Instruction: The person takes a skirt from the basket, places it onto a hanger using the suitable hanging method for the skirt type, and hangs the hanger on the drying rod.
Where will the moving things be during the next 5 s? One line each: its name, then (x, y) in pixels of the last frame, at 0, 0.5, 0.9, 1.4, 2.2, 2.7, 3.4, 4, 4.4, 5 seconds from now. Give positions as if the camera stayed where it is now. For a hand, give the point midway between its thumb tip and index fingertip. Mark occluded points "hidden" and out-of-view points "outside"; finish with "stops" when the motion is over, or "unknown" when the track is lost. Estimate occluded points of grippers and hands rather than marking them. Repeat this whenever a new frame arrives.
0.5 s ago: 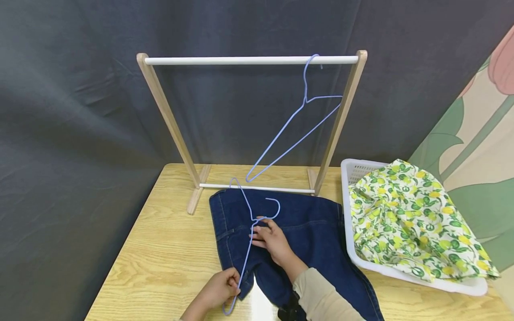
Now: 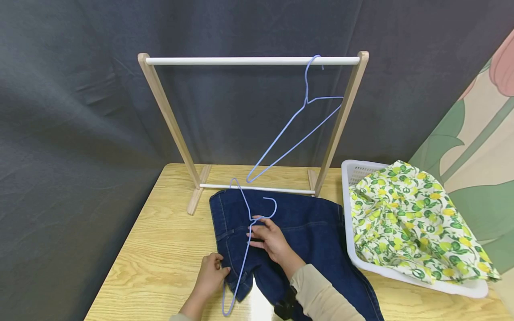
dark blue denim skirt: (292, 244) (290, 244) (290, 244) (290, 244) (290, 243) (290, 244) (290, 244) (291, 246) (270, 260) (269, 258)
light blue wire hanger: (247, 239) (246, 239) (247, 242) (249, 244) (251, 245) (252, 246) (254, 247) (257, 246) (260, 246) (262, 246)
left hand: (233, 264) (228, 250) (230, 247) (235, 243) (235, 236) (235, 233) (234, 230) (234, 227) (231, 225) (230, 224)
right hand: (259, 225) (256, 226) (256, 226) (257, 228) (258, 228) (259, 228) (261, 228) (265, 228) (267, 229) (270, 227)

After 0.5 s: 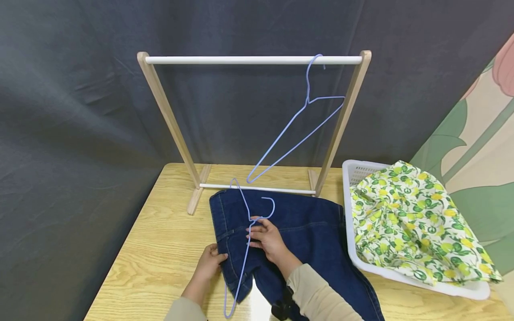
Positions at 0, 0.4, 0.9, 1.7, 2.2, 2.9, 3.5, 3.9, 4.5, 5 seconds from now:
dark blue denim skirt: (291, 244) (291, 245) (291, 245) (290, 244) (290, 244) (290, 245) (292, 246) (271, 261) (270, 259) (268, 255)
light blue wire hanger: (247, 240) (247, 242) (249, 245) (251, 246) (252, 247) (255, 247) (257, 247) (260, 247) (262, 247) (266, 247)
left hand: (228, 250) (230, 248) (235, 244) (235, 237) (235, 234) (234, 230) (234, 228) (231, 226) (231, 224) (225, 220)
right hand: (256, 227) (256, 227) (257, 228) (258, 228) (259, 229) (261, 229) (265, 229) (267, 230) (270, 228) (274, 228)

